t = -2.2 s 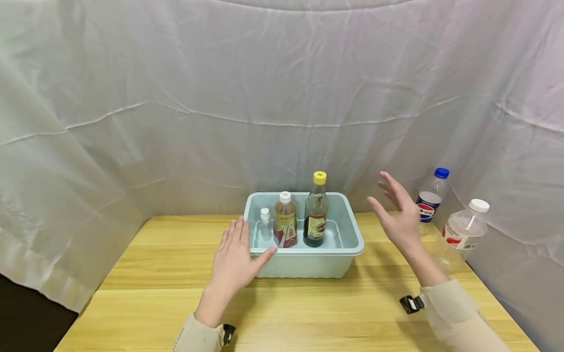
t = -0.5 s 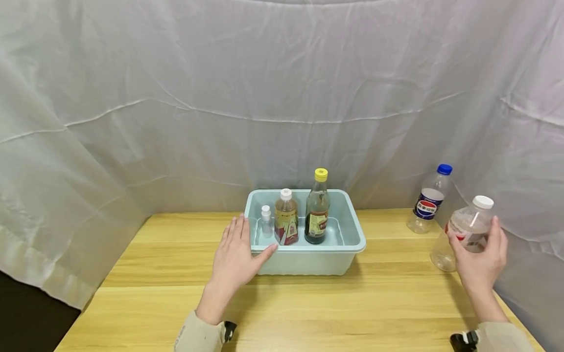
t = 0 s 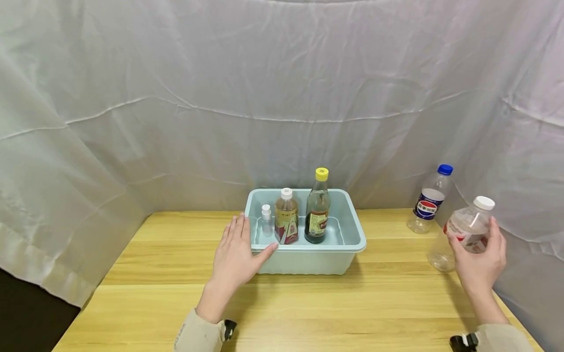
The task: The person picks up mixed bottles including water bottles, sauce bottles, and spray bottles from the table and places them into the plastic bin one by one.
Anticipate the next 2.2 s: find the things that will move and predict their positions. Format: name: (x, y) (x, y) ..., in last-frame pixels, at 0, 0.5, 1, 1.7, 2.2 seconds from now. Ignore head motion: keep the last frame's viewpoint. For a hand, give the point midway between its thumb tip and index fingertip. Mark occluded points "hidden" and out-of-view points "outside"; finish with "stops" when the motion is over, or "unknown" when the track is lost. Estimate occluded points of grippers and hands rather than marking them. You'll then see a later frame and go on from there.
clear water bottle with white cap and red-white label: (461, 235) (455, 227) (444, 211) (415, 195) (379, 191)
right hand: (471, 225) (465, 220) (454, 210) (426, 195) (389, 192)

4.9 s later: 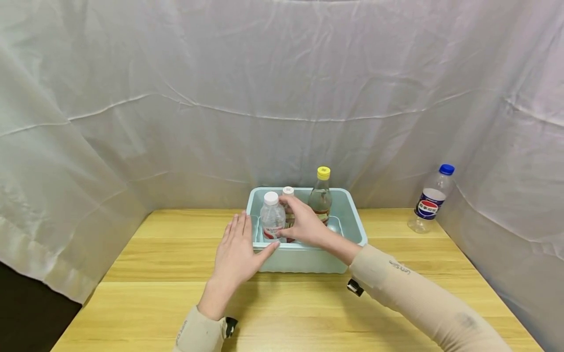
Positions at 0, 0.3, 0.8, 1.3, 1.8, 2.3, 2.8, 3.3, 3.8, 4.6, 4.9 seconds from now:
Pepsi bottle with blue cap: (431, 199) (431, 199) (431, 199) (431, 199) (431, 199) (431, 199) (431, 199) (431, 199) (432, 198) (433, 194) (434, 183)
right hand: (278, 216) (278, 216) (280, 212) (291, 207) (323, 188) (376, 180) (427, 179) (445, 179) (441, 185) (445, 180) (444, 170)

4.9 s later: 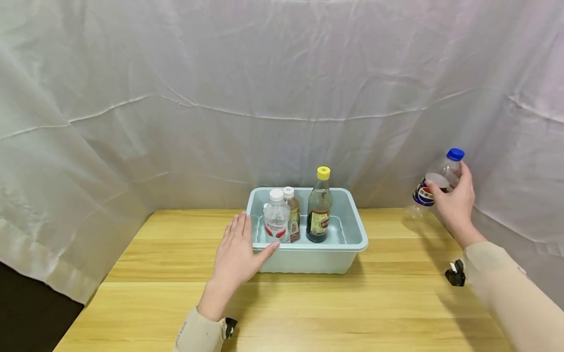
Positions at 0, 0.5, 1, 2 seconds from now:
Pepsi bottle with blue cap: (435, 183) (434, 172) (427, 166) (391, 176)
right hand: (447, 169) (445, 159) (442, 156) (402, 168)

